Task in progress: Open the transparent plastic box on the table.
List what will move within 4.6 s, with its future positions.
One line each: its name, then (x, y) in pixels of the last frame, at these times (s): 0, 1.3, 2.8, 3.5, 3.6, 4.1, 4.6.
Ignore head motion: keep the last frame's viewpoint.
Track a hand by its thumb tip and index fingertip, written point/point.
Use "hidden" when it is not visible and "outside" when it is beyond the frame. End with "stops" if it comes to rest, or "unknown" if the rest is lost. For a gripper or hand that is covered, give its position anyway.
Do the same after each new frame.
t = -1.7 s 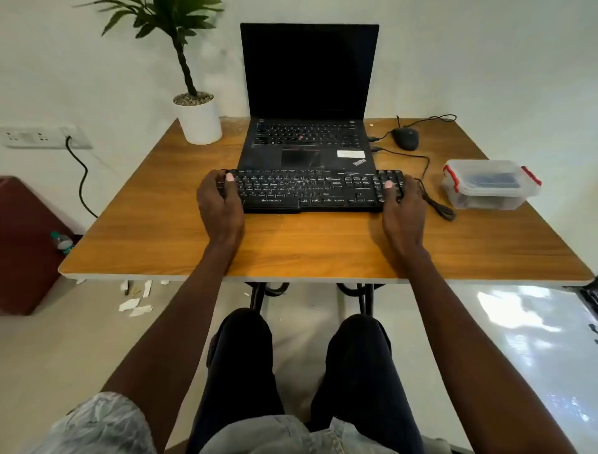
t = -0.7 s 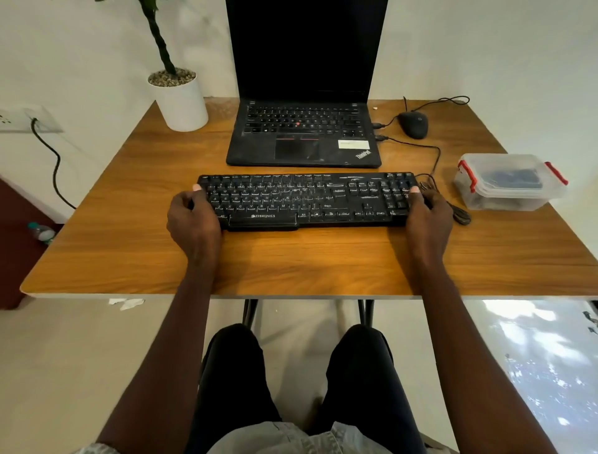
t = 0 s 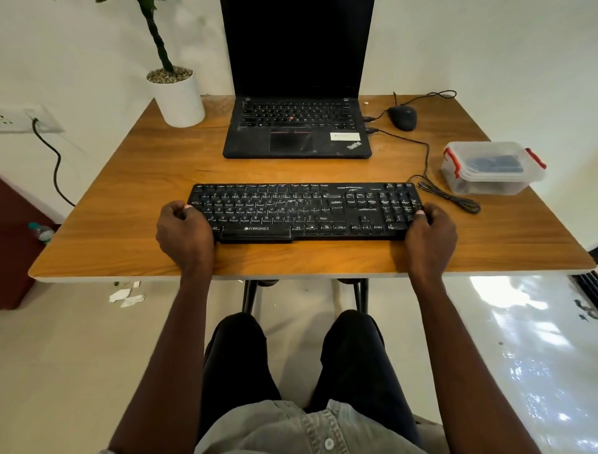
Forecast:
clear plastic box with red latches: (490, 174) (493, 176) (479, 179) (472, 175) (470, 176) (472, 175) (481, 176)
clear plastic lid: (493, 160) (491, 161) (478, 167) (468, 162) (466, 162) (466, 163) (473, 164)
left hand: (185, 210)/(179, 201) (471, 148)/(440, 147) (490, 187)/(460, 160) (436, 155)/(429, 165) (441, 156)/(430, 169) (423, 165)/(427, 170) (484, 187)/(468, 126)
right hand: (424, 214)/(423, 201) (541, 151)/(523, 176) (520, 181)/(514, 177) (480, 164)/(475, 160) (479, 164)/(474, 161) (483, 164)/(475, 161) (502, 183)/(528, 167)

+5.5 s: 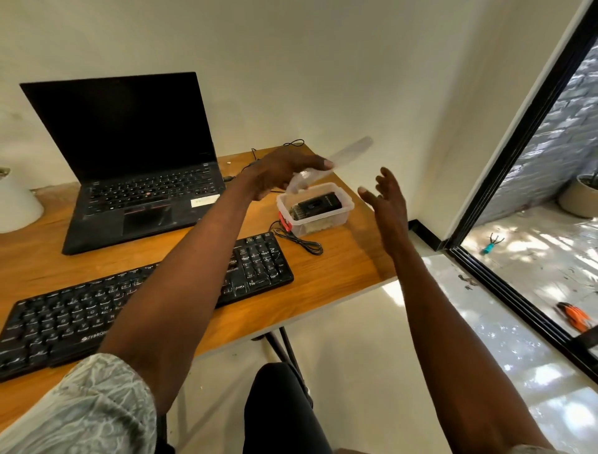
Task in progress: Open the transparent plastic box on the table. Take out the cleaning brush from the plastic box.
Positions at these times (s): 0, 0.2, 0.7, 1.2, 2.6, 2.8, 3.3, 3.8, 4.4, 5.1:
clear plastic lid: (332, 163) (339, 181) (355, 244) (348, 256) stops
left hand: (330, 164)/(322, 175) (333, 163)/(339, 180) (314, 243)/(307, 236) (310, 240)/(299, 241) (312, 233)/(287, 205) (312, 232)/(286, 203) (312, 232)/(286, 204) (310, 231)/(286, 203) (311, 231)/(285, 200) (312, 229)/(285, 198)
right hand: (360, 191)/(381, 170) (370, 181)/(364, 183) (384, 244)/(390, 248) (376, 252)/(389, 253) (324, 211)/(320, 200) (321, 212)/(318, 200) (319, 209)/(315, 199) (304, 214)/(308, 207) stops

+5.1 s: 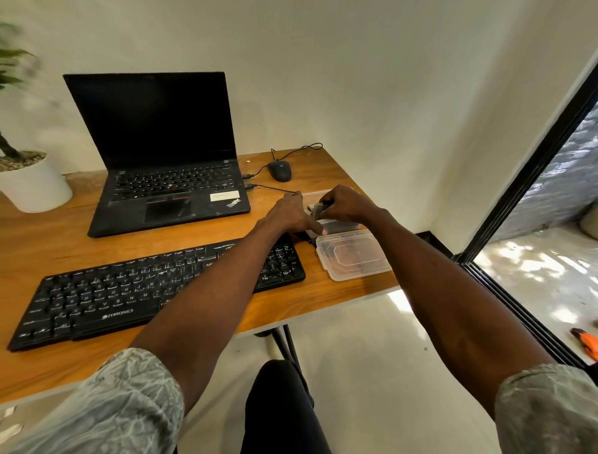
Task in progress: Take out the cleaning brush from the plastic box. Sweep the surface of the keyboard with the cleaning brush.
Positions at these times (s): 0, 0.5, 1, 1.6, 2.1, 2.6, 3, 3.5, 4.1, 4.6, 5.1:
black cleaning brush: (322, 208) (324, 200) (320, 203) (317, 203) (317, 204) (283, 195) (213, 256) (182, 270) (149, 278) (131, 267) (102, 268)
left hand: (326, 230)/(301, 198) (327, 232)/(305, 201) (327, 231)/(306, 205) (327, 231)/(305, 202) (327, 231)/(301, 196) (258, 205)/(267, 184) (162, 253)/(168, 233) (163, 279)/(159, 240) (149, 298)/(147, 258) (138, 289)/(119, 256) (21, 300)/(31, 274)
right hand: (320, 216)/(322, 211) (316, 203)/(321, 195) (318, 202)/(311, 201) (310, 196)/(317, 196) (313, 202)/(315, 201) (280, 191)/(275, 184) (206, 251)/(207, 248) (174, 261)/(186, 265) (145, 271)/(155, 275) (137, 267)/(146, 261) (111, 267)/(127, 253)

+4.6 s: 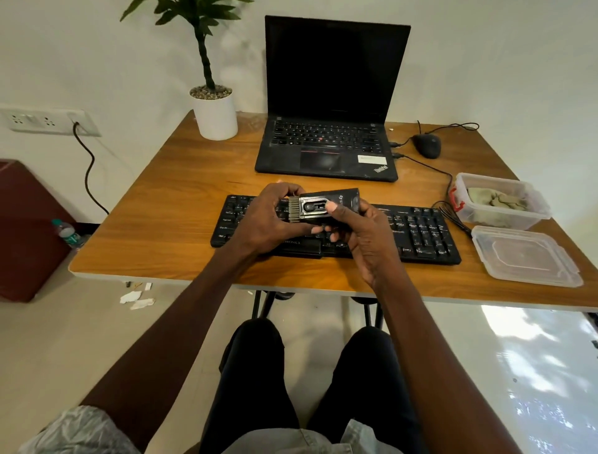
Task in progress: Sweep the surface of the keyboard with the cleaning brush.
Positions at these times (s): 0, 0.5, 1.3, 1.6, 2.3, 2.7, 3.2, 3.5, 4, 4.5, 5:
black cleaning brush: (324, 206) (303, 200) (243, 170) (257, 172) (241, 176) (251, 174) (272, 179) (264, 176) (283, 179) (291, 174) (289, 174)
left hand: (317, 227)/(303, 193) (232, 208)/(228, 190) (227, 253)/(220, 181) (229, 251)/(220, 181) (232, 251)/(218, 183) (230, 250)/(221, 184) (230, 251)/(222, 185) (229, 250)/(222, 185) (234, 189)/(227, 182) (224, 188)/(225, 200) (224, 190)/(225, 203)
right hand: (329, 207)/(333, 203) (304, 201)/(314, 193) (234, 167)/(246, 167) (250, 167)/(262, 166) (235, 168)/(245, 171) (244, 167)/(256, 165) (262, 173)/(277, 172) (254, 170)/(271, 165) (277, 169)/(294, 167) (282, 166)/(299, 165) (281, 168)/(299, 161)

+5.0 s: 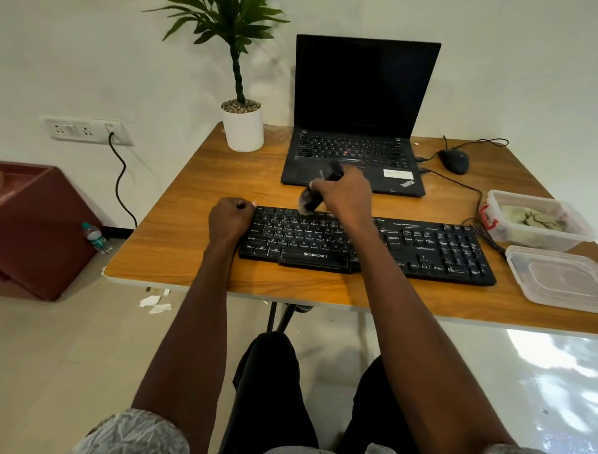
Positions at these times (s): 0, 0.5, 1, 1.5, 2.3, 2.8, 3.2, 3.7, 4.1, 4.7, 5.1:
black cleaning brush: (320, 187) (328, 195) (378, 197) (372, 192) (379, 198) (362, 194) (369, 199) (374, 200) (373, 198) (393, 201) (420, 201)
left hand: (254, 201)/(254, 213) (253, 195)/(251, 199) (366, 289)/(347, 264) (357, 283)/(341, 260) (356, 288)/(343, 269) (357, 283)/(344, 276) (331, 200)/(329, 201) (330, 212)/(321, 216) stops
right hand: (313, 182)/(330, 175) (320, 188)/(335, 183) (373, 189)/(391, 189) (367, 185)/(384, 179) (375, 188)/(392, 176) (358, 185)/(371, 175) (362, 191)/(376, 181) (368, 191)/(381, 184) (367, 190)/(379, 182) (388, 191)/(400, 187) (413, 187)/(430, 178)

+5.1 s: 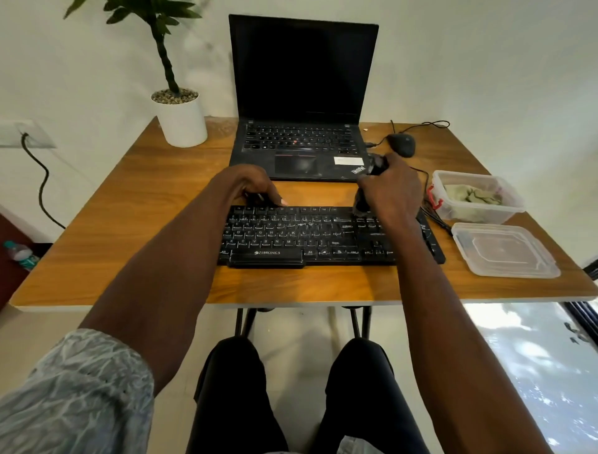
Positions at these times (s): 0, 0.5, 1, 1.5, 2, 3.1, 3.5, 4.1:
black cleaning brush: (369, 185) (381, 180) (373, 188) (400, 184) (382, 180) (391, 180) (386, 180) (413, 187)
left hand: (281, 206)/(275, 207) (332, 199)/(322, 204) (338, 204)/(333, 205) (338, 206)/(331, 206) (333, 205)/(331, 207) (340, 206)/(339, 206) stops
right hand: (361, 171)/(377, 160) (374, 172)/(387, 158) (367, 181)/(380, 167) (394, 175)/(409, 160) (376, 178)/(391, 159) (383, 174)/(396, 173) (377, 176)/(389, 175) (406, 181)/(419, 178)

